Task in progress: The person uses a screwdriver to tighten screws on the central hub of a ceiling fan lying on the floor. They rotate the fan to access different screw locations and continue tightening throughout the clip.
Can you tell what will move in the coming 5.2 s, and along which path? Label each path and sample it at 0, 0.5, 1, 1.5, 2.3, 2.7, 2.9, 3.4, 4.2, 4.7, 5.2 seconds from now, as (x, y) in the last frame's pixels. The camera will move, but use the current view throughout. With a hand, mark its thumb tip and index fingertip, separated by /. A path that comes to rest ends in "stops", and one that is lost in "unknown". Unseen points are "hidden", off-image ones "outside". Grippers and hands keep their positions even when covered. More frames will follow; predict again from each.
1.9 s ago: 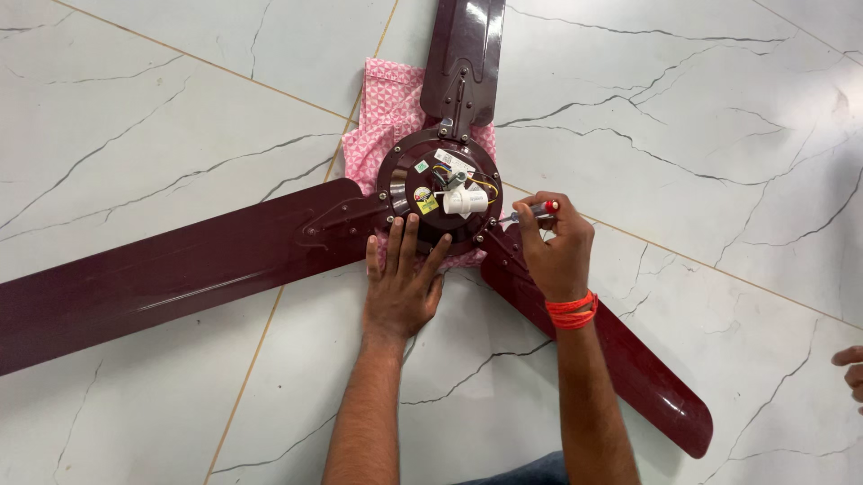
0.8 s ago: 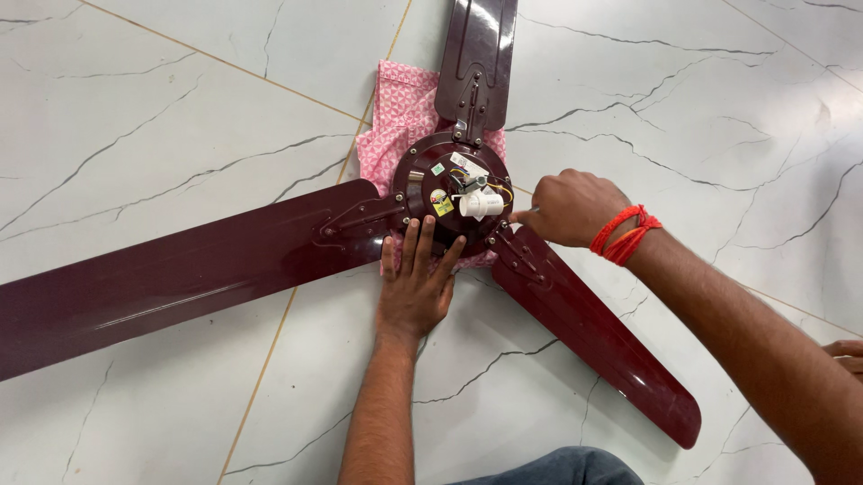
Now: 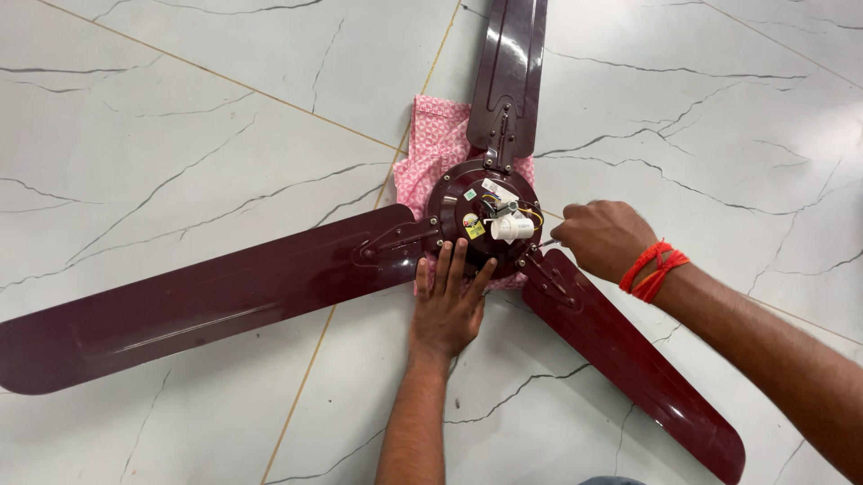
clear screwdriver with red cap: (553, 241) (559, 251) (565, 266) (578, 268) (561, 267) (556, 258) (553, 261) (563, 257) (563, 255) stops
right hand: (561, 234)/(558, 237) (559, 250)/(576, 255) (568, 272)/(569, 257) (579, 271)/(587, 260) (557, 271)/(564, 257) (554, 263)/(579, 240) (552, 261)/(569, 244) (569, 260)/(593, 234) (574, 260)/(592, 234) (563, 256)/(583, 243) (567, 251)/(581, 241)

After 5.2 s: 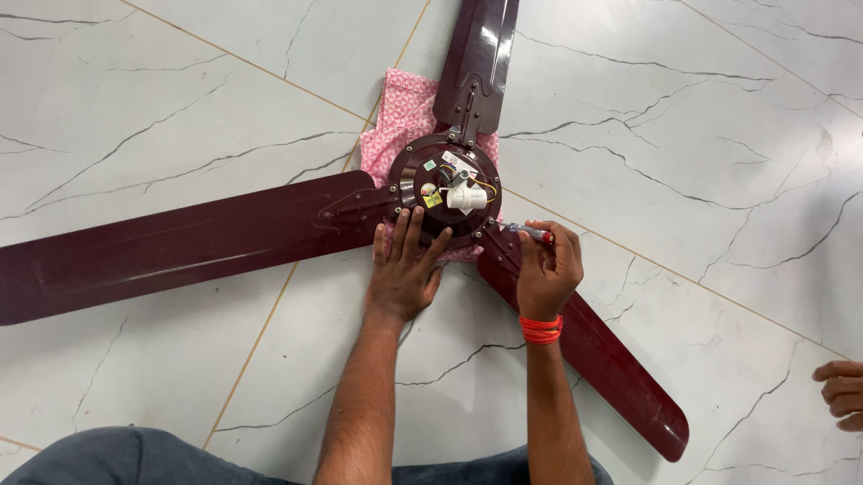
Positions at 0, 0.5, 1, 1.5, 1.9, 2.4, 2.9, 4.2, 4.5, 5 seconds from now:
clear screwdriver with red cap: (525, 230) (527, 228) (531, 224) (529, 211) (531, 211) (514, 220) (512, 224) hidden hidden (514, 221)
right hand: (524, 231)/(538, 222) (529, 231)/(555, 206) (528, 222)/(562, 200) (525, 208)/(541, 193) (537, 202)/(549, 217) (514, 218)/(540, 230) (515, 227)/(541, 232) (512, 211)/(518, 213) (517, 223)/(522, 222) (520, 226)/(533, 229)

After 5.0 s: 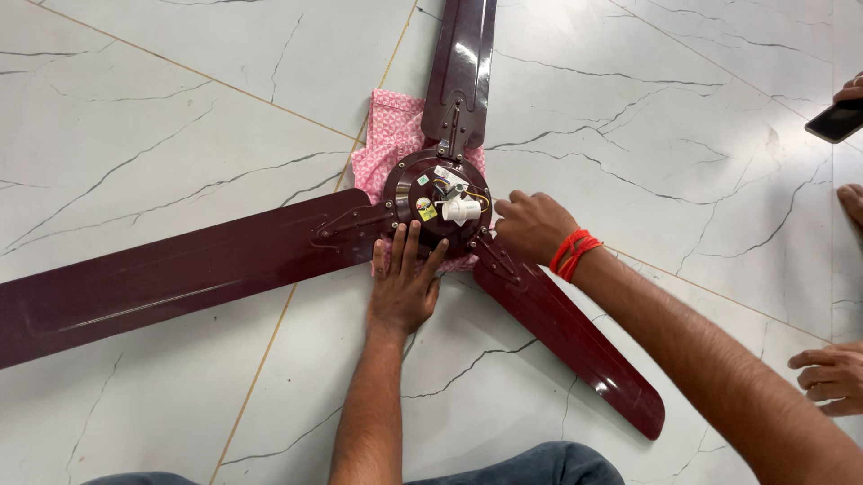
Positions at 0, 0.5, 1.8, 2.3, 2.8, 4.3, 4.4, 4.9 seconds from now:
clear screwdriver with red cap: (500, 229) (508, 225) (500, 245) (474, 268) (403, 223) (395, 202) stops
left hand: (437, 279)/(445, 239) (436, 279)/(445, 239) (436, 278)/(445, 237) (437, 287)/(428, 231) (408, 233)/(400, 216) (404, 215)/(422, 166) (394, 204)/(421, 168) (412, 200)/(407, 180)
right hand: (506, 234)/(519, 236) (509, 227)/(524, 233) (499, 253)/(500, 241) (473, 280)/(481, 267) (426, 257)/(435, 256) (392, 264)/(400, 264) stops

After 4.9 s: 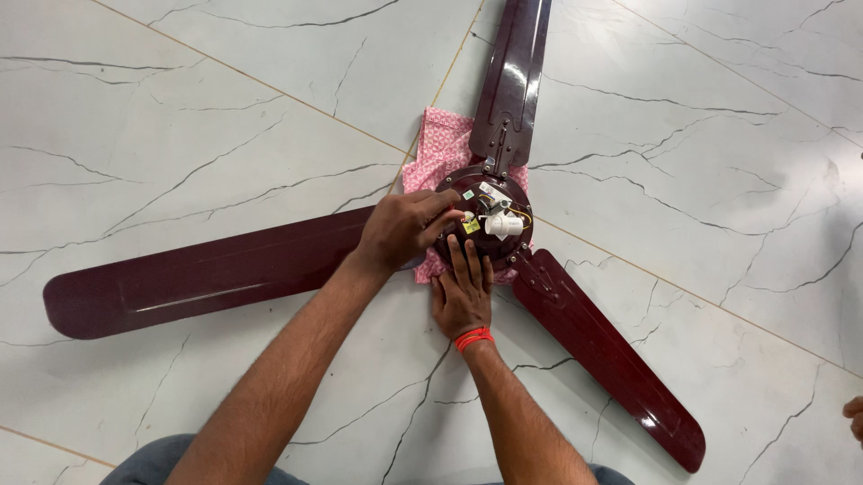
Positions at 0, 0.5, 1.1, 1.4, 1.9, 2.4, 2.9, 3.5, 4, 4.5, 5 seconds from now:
clear screwdriver with red cap: (445, 216) (445, 216) (445, 216) hidden hidden hidden hidden (442, 196) (416, 204) (424, 185) (425, 192)
left hand: (460, 216)/(456, 197) (444, 223)/(494, 203) (447, 223)/(425, 206) (464, 214)/(439, 204) (436, 223)/(428, 221) (440, 231)/(432, 228) (453, 214)/(444, 209) (433, 204)/(427, 193) (425, 212)/(420, 187) (437, 191)/(431, 175) (431, 198)/(430, 181)

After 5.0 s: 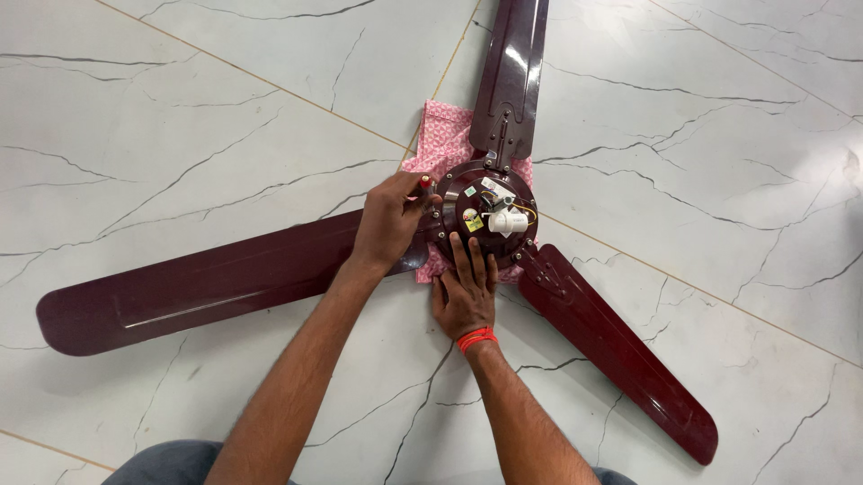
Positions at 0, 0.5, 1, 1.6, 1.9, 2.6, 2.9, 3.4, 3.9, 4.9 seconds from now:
clear screwdriver with red cap: (429, 190) (432, 187) (445, 197) (449, 189) (446, 193) (445, 189) (450, 193) (451, 188) (444, 198) (455, 200)
left hand: (435, 196)/(433, 179) (433, 196)/(436, 145) (460, 205)/(469, 181) (468, 201)/(454, 172) (462, 207)/(458, 161) (463, 192)/(453, 173) (463, 201)/(472, 157) (463, 194)/(464, 159) (451, 206)/(449, 185) (469, 206)/(476, 181)

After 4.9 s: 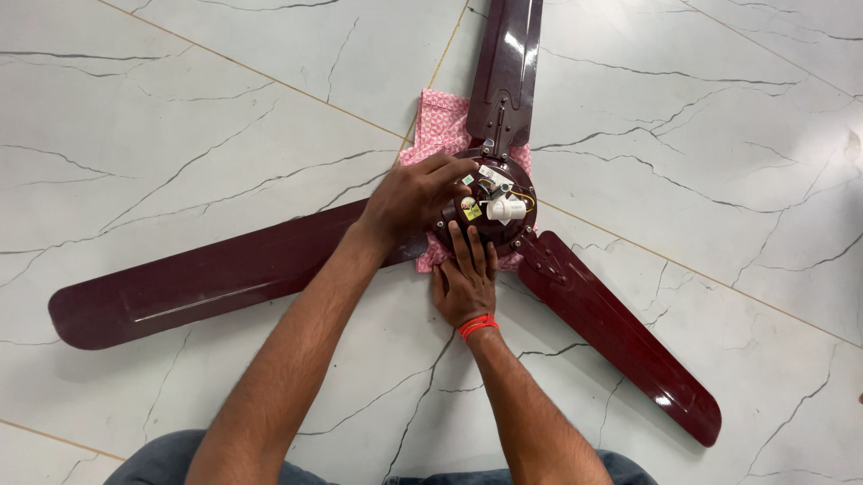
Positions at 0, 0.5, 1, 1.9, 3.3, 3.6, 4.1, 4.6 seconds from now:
clear screwdriver with red cap: (452, 186) (433, 187) (435, 191) (439, 195) (449, 206) (451, 202) (438, 201) (456, 206)
left hand: (466, 191)/(472, 167) (442, 187)/(438, 169) (449, 193)/(462, 168) (442, 207)/(445, 177) (458, 211)/(468, 180) (449, 211)/(466, 189) (450, 208)/(439, 188) (467, 210)/(463, 191)

